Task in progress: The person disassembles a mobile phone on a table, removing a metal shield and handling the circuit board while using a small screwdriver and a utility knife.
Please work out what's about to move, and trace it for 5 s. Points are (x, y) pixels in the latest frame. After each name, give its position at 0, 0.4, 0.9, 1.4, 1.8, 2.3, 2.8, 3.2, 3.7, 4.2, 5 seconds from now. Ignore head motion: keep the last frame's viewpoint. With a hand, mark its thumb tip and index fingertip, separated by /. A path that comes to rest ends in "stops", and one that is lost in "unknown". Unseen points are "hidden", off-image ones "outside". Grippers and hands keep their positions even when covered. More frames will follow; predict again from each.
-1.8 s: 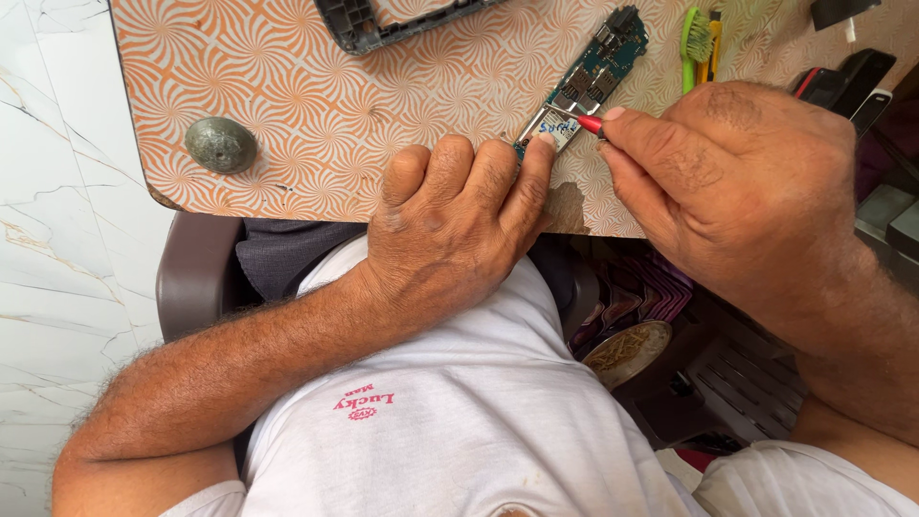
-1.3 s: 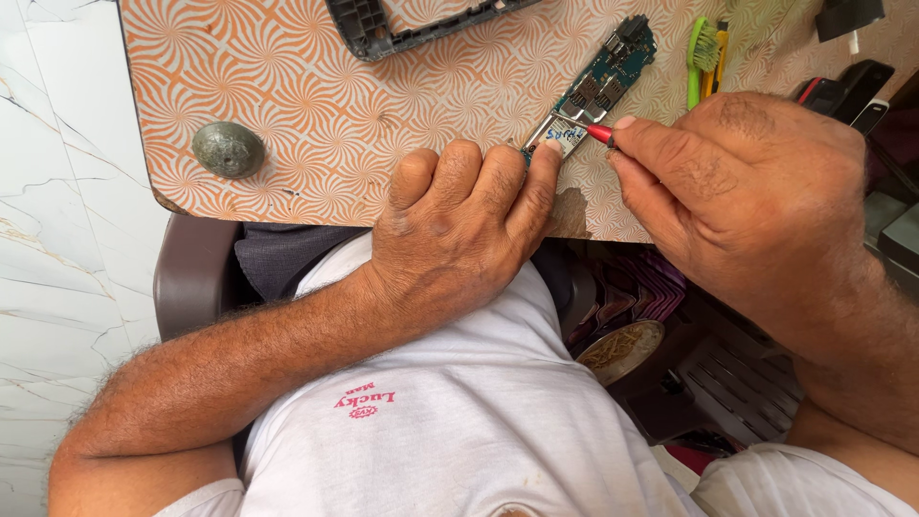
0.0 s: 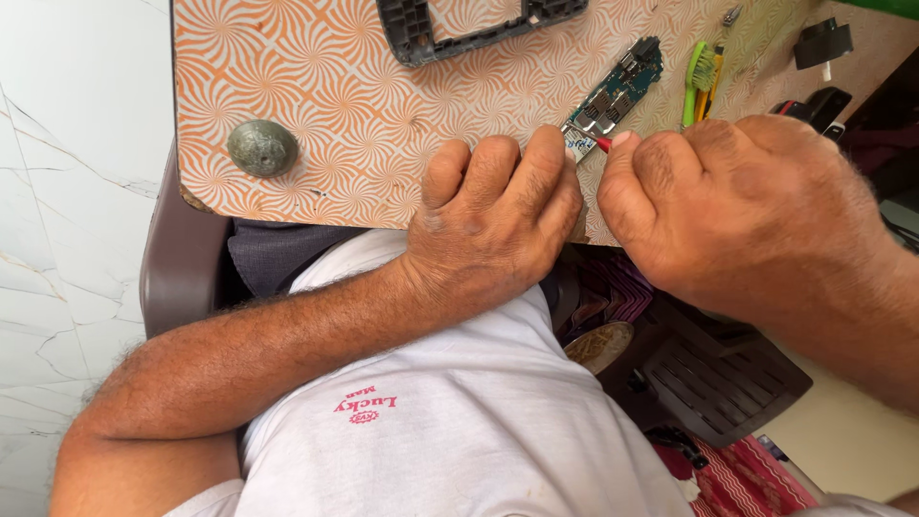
green phone circuit board with screen: (606, 103) (604, 105) (598, 102) (599, 100) (595, 114) (614, 129) (643, 156) (675, 208) (664, 197) (661, 202) (662, 212)
small red screwdriver: (605, 144) (605, 146) (593, 140) (624, 139) (693, 156) (684, 124) (707, 155) (753, 206) (734, 195) (724, 197) (717, 189)
silver metal shield plate: (579, 142) (576, 142) (569, 141) (573, 135) (571, 149) (587, 161) (610, 189) (626, 235) (616, 228) (614, 227) hidden
left hand: (546, 204)/(552, 168) (547, 197)/(543, 173) (543, 195)/(547, 166) (536, 196)/(554, 147) (541, 207)/(568, 155) (560, 213)/(569, 164) (583, 234)/(606, 183) (606, 262)/(625, 218) (601, 253)/(618, 223) (593, 258)/(619, 235) (599, 287)/(629, 250)
right hand: (636, 172)/(659, 172) (618, 172)/(653, 172) (625, 172)/(624, 153) (624, 174)/(644, 142) (667, 167)/(692, 140) (615, 138)/(674, 81) (624, 167)/(708, 108) (660, 232)/(750, 141) (652, 216)/(719, 150) (645, 214)/(712, 154) (648, 209)/(699, 145)

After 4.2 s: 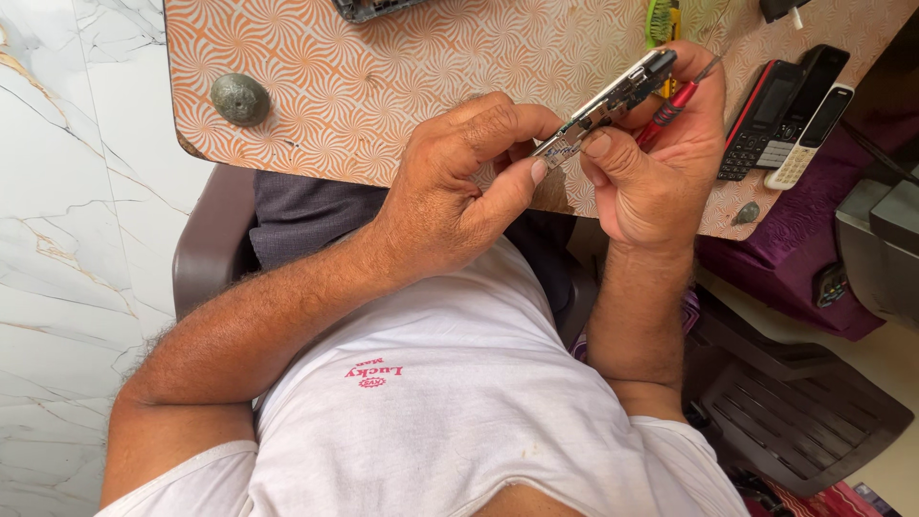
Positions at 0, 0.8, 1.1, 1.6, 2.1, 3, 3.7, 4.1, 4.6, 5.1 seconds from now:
green phone circuit board with screen: (600, 112) (604, 120) (608, 126) (618, 136) (619, 137) (618, 139) (600, 101) (600, 109) (577, 88) (574, 89)
small red screwdriver: (672, 106) (664, 97) (673, 93) (708, 74) (707, 75) (706, 79) (674, 92) (672, 101) (677, 91) (648, 110)
silver metal shield plate: (561, 146) hidden hidden hidden hidden hidden (563, 141) (560, 145) (549, 128) (547, 133)
left hand: (536, 169)/(554, 139) (549, 199)/(563, 149) (557, 230)/(568, 160) (570, 244)/(575, 182) (558, 238)/(573, 187) (559, 241)/(571, 193) (536, 169)/(546, 107) (534, 150)/(550, 131) (529, 135)/(553, 117) (533, 135)/(557, 122)
right hand: (596, 135)/(657, 70) (597, 129)/(641, 63) (602, 127)/(641, 64) (600, 120)/(644, 59) (609, 122)/(646, 61) (607, 119)/(642, 60) (594, 123)/(656, 54) (594, 129)/(653, 64) (640, 124)/(653, 74) (588, 139)/(635, 78)

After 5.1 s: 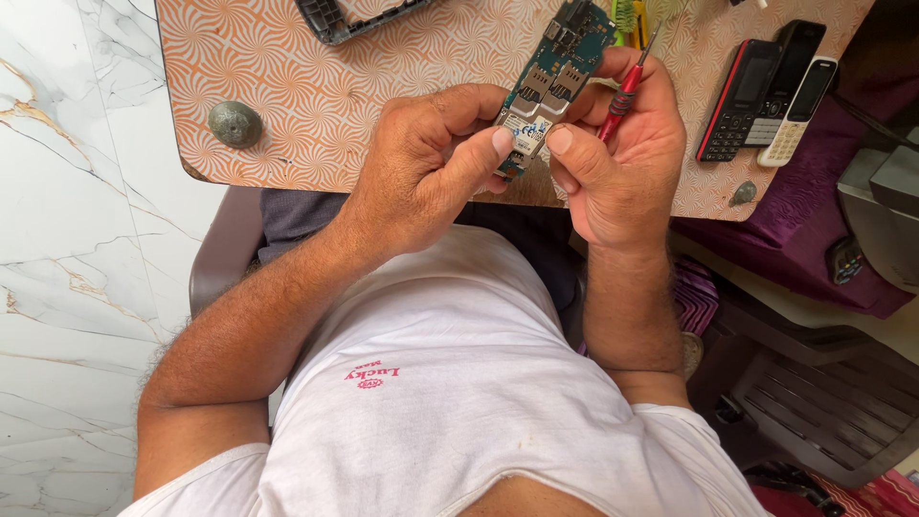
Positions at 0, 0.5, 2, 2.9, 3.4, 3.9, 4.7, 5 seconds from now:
green phone circuit board with screen: (549, 86) (542, 77) (522, 93) (514, 81) (547, 113) stops
small red screwdriver: (623, 98) (646, 83) hidden (609, 184) (609, 184) (609, 184) hidden hidden
silver metal shield plate: (527, 131) (521, 121) (518, 123) (513, 115) (542, 135) stops
small black oval speaker: hidden hidden hidden outside outside outside (540, 81) (541, 68)
black plastic phone housing frame: (359, 14) (359, 14) (359, 14) (359, 14) (359, 14) (359, 14) (472, 76) (472, 73)
left hand: (502, 132)/(526, 118) (499, 122)/(516, 115) (515, 131)/(517, 100) (507, 122)/(521, 95) (483, 108)/(492, 83) outside (454, 122)/(456, 16) (448, 118)/(448, 35)
right hand: (560, 132)/(601, 67) (609, 112)/(614, 81) (540, 115)/(557, 85) (603, 84)/(618, 67) outside outside (549, 108)/(559, 59) (537, 92)/(545, 55)

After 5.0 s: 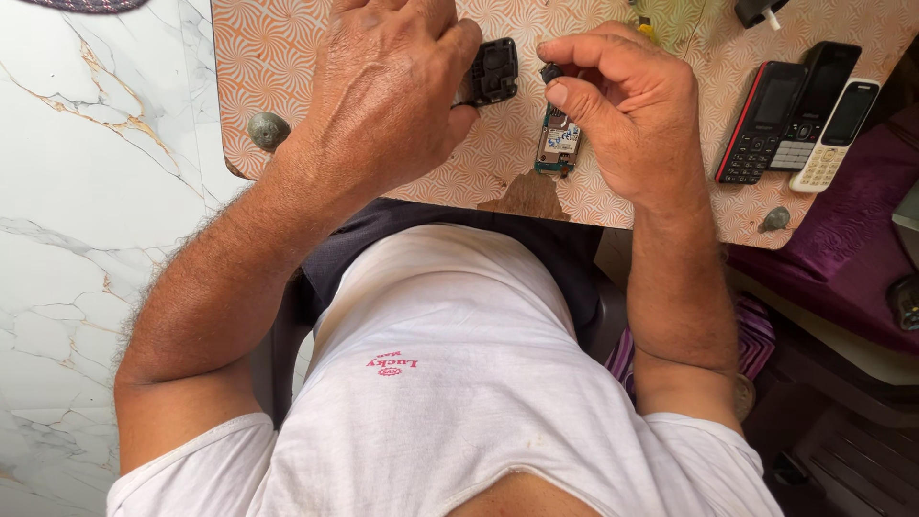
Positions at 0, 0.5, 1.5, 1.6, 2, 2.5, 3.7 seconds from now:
green phone circuit board with screen: (560, 122) (560, 122) (570, 95) (569, 99) (589, 107) (571, 93) (438, 50)
small black oval speaker: (551, 73) (588, 73) (508, 103) stops
black plastic phone housing frame: (482, 75) (480, 80) (472, 57) (475, 58) (474, 52) (462, 76) (462, 76)
left hand: (464, 118)/(462, 44) (460, 117)/(466, 37) (465, 98)/outside (465, 98)/outside (462, 92)/outside (501, 101)/(478, 19) (420, 9)/(422, 34)
right hand: (542, 91)/(548, 57) (580, 82)/(595, 53) (536, 132)/(588, 84) (544, 132)/(587, 86) (600, 121)/(601, 92) (582, 115)/(591, 79) (530, 93)/(545, 17)

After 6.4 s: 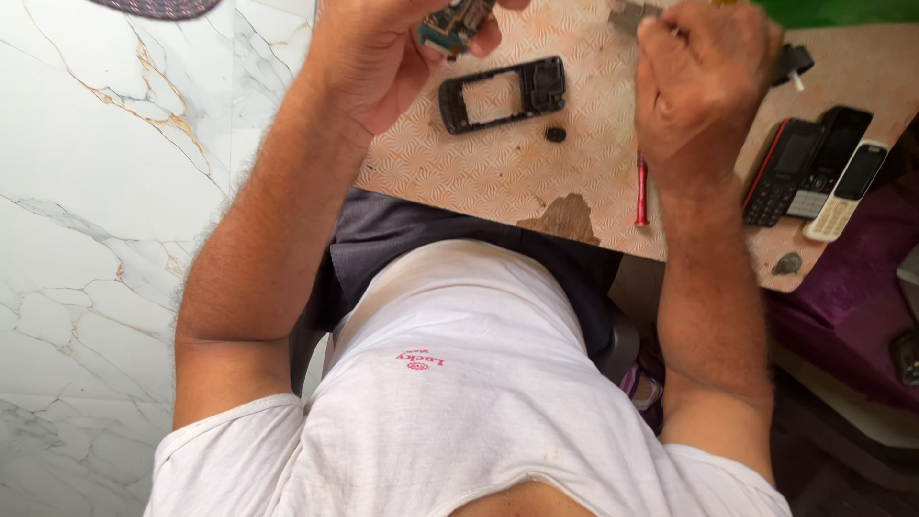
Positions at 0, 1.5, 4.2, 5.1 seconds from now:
green phone circuit board with screen: hidden (450, 15) (468, 53) (531, 86)
right hand: (657, 33)/(643, 34) (589, 175)/(608, 173) (670, 113)/(685, 95) unknown

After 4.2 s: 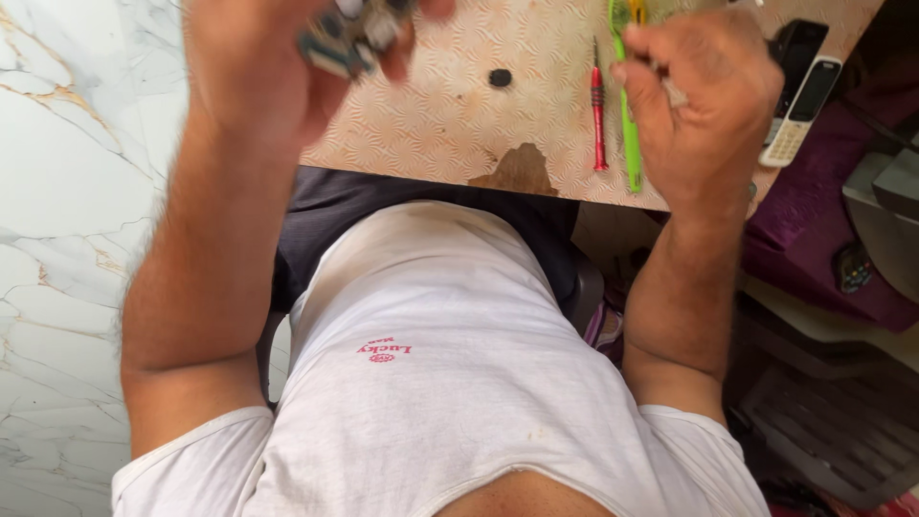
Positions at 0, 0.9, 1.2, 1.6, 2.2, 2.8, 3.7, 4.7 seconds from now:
green phone circuit board with screen: (359, 29) (453, 53) (454, 54) outside (475, 26) (442, 10) stops
silver metal shield plate: hidden hidden (565, 15) (575, 32) (565, 94) (557, 90) (553, 71) (547, 99)
left hand: outside/(362, 3) (423, 71)/(425, 67) (415, 54)/(426, 61) outside/(431, 3) (438, 34)/(426, 19) (521, 95)/(526, 63) (506, 71)/(522, 47) (525, 112)/(542, 86)

